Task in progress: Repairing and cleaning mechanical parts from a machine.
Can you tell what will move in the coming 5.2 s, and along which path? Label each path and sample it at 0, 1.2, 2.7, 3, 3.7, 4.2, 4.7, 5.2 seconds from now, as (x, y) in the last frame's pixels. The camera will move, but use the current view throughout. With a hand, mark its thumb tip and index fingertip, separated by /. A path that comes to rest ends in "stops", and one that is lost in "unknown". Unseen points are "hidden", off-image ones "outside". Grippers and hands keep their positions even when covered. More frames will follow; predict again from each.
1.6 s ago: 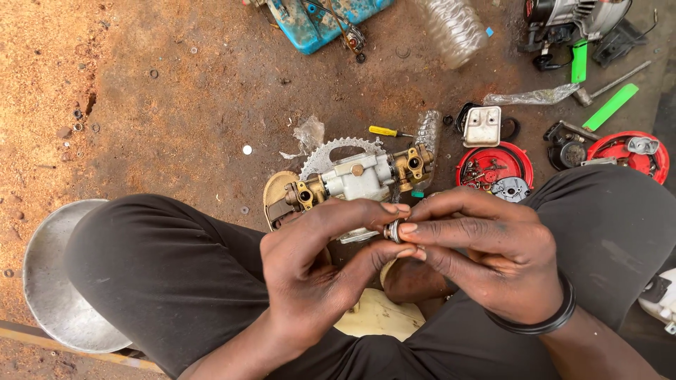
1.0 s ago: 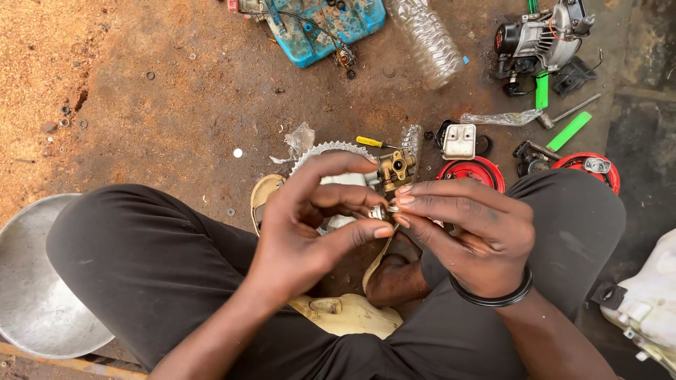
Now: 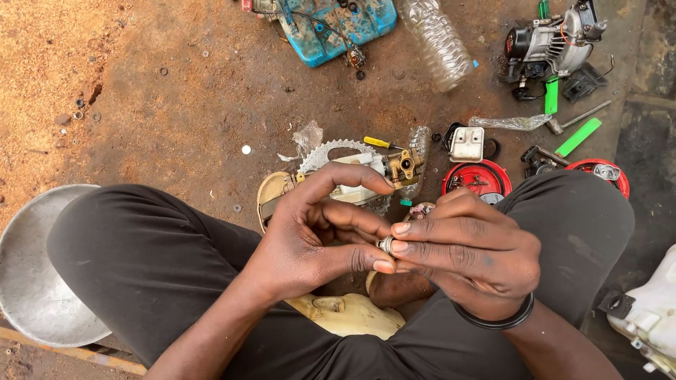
small round metal piston fitting: (386, 245) (255, 94) (354, 141) (362, 145) (374, 121) (382, 106) (368, 100) (351, 96)
black rubber cup seal: hidden hidden (392, 124) (372, 138) (380, 117) (385, 102) (369, 97) (352, 93)
left hand: (382, 254)/(380, 187) (265, 102)/(259, 40) (354, 154)/(378, 59) (365, 151)/(387, 62) (369, 126)/(388, 48) (374, 122)/(373, 67) (367, 107)/(336, 54) (360, 107)/(335, 65)
right hand: (398, 266)/(401, 244) (368, 107)/(378, 98) (404, 139)/(396, 109) (391, 147)/(366, 125) (392, 130)/(381, 105) (405, 113)/(407, 104) (395, 106)/(394, 91) (374, 102)/(368, 92)

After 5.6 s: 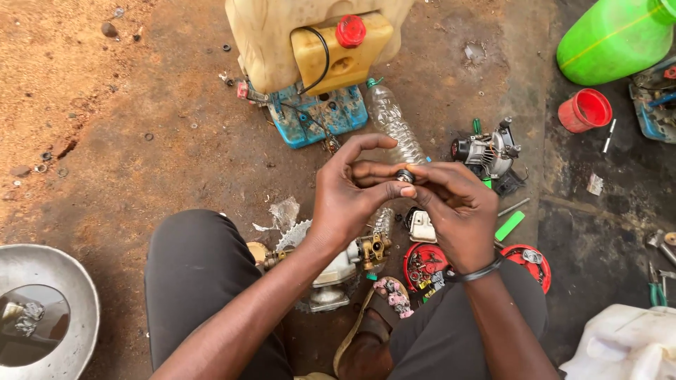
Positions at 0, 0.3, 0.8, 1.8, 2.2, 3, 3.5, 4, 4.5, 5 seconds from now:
small round metal piston fitting: (405, 177) (398, 177) (401, 174) (410, 178) (403, 190) (399, 189) (409, 195) (398, 204) (390, 208) (382, 198)
black rubber cup seal: (406, 175) (399, 175) (402, 173) (410, 176) (404, 187) (400, 186) (409, 193) (398, 202) (390, 205) (383, 195)
left hand: (405, 185)/(389, 144) (403, 184)/(385, 147) (402, 181)/(383, 146) (408, 189)/(400, 151) (399, 198)/(401, 155) (399, 196)/(386, 163) (403, 203)/(393, 166) (395, 205)/(385, 172) (385, 211)/(379, 176) (381, 202)/(374, 168)
right hand: (414, 188)/(415, 169) (411, 186)/(411, 173) (412, 182)/(415, 167) (417, 191)/(420, 179) (414, 197)/(420, 184) (411, 196)/(419, 187) (416, 197)/(423, 189) (413, 201)/(419, 193) (405, 204)/(408, 195) (400, 205)/(401, 192)

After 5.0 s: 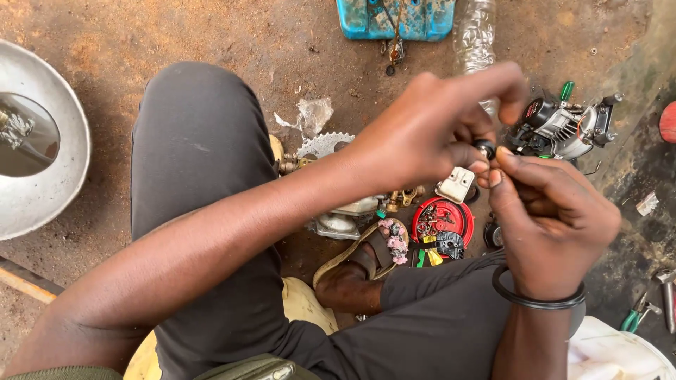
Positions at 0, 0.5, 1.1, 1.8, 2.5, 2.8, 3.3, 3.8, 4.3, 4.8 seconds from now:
small round metal piston fitting: (484, 151) (520, 154) (526, 146) (531, 157) (496, 155) (492, 145) (508, 137) (504, 147) (465, 170) (432, 185)
black rubber cup seal: (486, 148) (521, 153) (532, 149) (532, 152) (496, 150) (493, 141) (512, 135) (506, 145) (466, 169) (434, 184)
left hand: (479, 155)/(504, 106) (513, 143)/(543, 100) (520, 148)/(541, 97) (526, 172)/(554, 95) (486, 162)/(563, 100) (482, 151)/(546, 93) (496, 142)/(544, 88) (497, 172)/(545, 112) (413, 142)/(413, 112) (397, 177)/(417, 159)
right hand: (498, 168)/(511, 152) (506, 161)/(555, 118) (513, 164)/(544, 130) (538, 171)/(550, 156) (503, 159)/(510, 154) (504, 154)/(512, 149) (523, 147)/(530, 137) (508, 160)/(517, 138) (477, 174)/(477, 160) (439, 192)/(441, 180)

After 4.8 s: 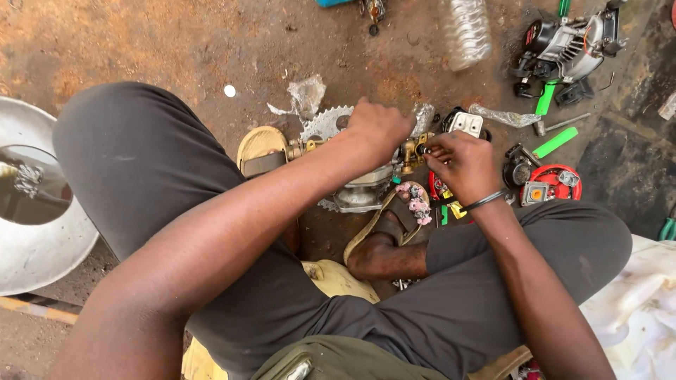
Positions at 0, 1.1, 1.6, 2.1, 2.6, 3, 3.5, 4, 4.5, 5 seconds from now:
small round metal piston fitting: (421, 151) (424, 147) (424, 150) (432, 143) (442, 135) (447, 136) (465, 133) (477, 139) (477, 145) (473, 145)
black rubber cup seal: (423, 150) (424, 146) (425, 149) (433, 142) (443, 133) (448, 135) (466, 133) (477, 139) (477, 145) (478, 146)
left hand: (385, 150)/(402, 127) (379, 142)/(393, 123) (383, 138)/(398, 117) (383, 137)/(398, 116) (442, 147)/(451, 114) (442, 145)/(463, 95) (458, 144)/(475, 100) (465, 152)/(493, 103) (466, 151)/(488, 105) (467, 148)/(487, 112)
right hand: (429, 157)/(429, 144) (423, 152)/(432, 144) (428, 158)/(429, 144) (422, 152)/(436, 151) (443, 141)/(455, 133) (462, 138)/(468, 122) (468, 143)/(489, 133) (474, 151)/(504, 122) (467, 157)/(492, 133) (463, 160)/(486, 130)

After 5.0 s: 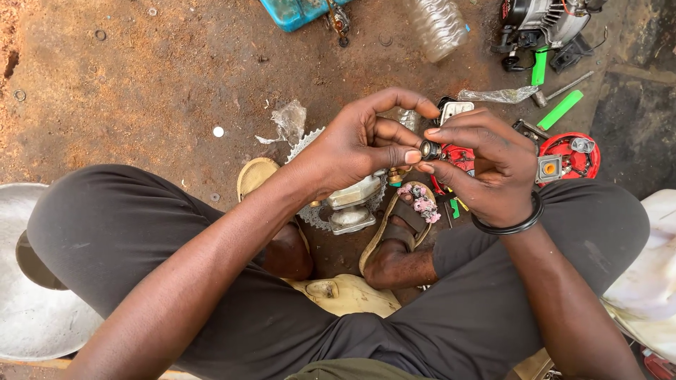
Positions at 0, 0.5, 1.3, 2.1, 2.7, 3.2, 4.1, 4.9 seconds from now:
small round metal piston fitting: (428, 150) (434, 143) (352, 112) hidden hidden hidden hidden hidden
black rubber cup seal: (433, 150) (434, 143) (355, 109) hidden hidden hidden hidden hidden
black rubber cup seal: hidden hidden hidden hidden (434, 114) (404, 152) (406, 159) (414, 158)
left hand: (419, 156)/(434, 114) (421, 150)/(427, 100) (356, 123)/(350, 87) (337, 135)/(335, 103) (351, 131)/(343, 95) (345, 136)/(346, 99) (335, 134)/(338, 102) (365, 156)/(380, 119)
right hand: (424, 166)/(436, 133) (434, 159)/(440, 126) (396, 92)/(401, 71) outside (447, 122)/(436, 101) (407, 160)/(409, 145) (408, 163)/(407, 156) (430, 152)/(436, 152)

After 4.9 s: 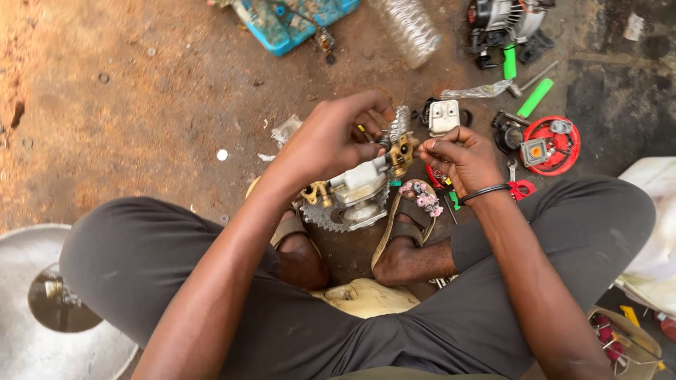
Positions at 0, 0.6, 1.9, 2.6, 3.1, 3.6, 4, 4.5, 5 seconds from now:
small round metal piston fitting: hidden hidden (422, 154) (413, 146) (405, 151) (394, 165) (388, 165) (397, 170) (398, 157)
black rubber cup seal: (418, 151) hidden hidden hidden hidden hidden (397, 153) (404, 165) (403, 154)
left hand: (376, 152)/(387, 113) (408, 158)/(411, 119) (417, 163)/(415, 121) (404, 151)/(410, 115) (401, 155)/(404, 126) (391, 165)/(393, 144) (389, 165)/(383, 135) (396, 176)/(395, 142) (398, 166)/(388, 131)
right hand: (434, 143)/(440, 142) (411, 164)/(417, 145) (435, 166)/(442, 155) (471, 153)/(475, 149) (484, 149)/(484, 143) (442, 137)/(433, 131) (405, 166)/(404, 156) (410, 176)/(410, 152) (404, 174)/(409, 147)

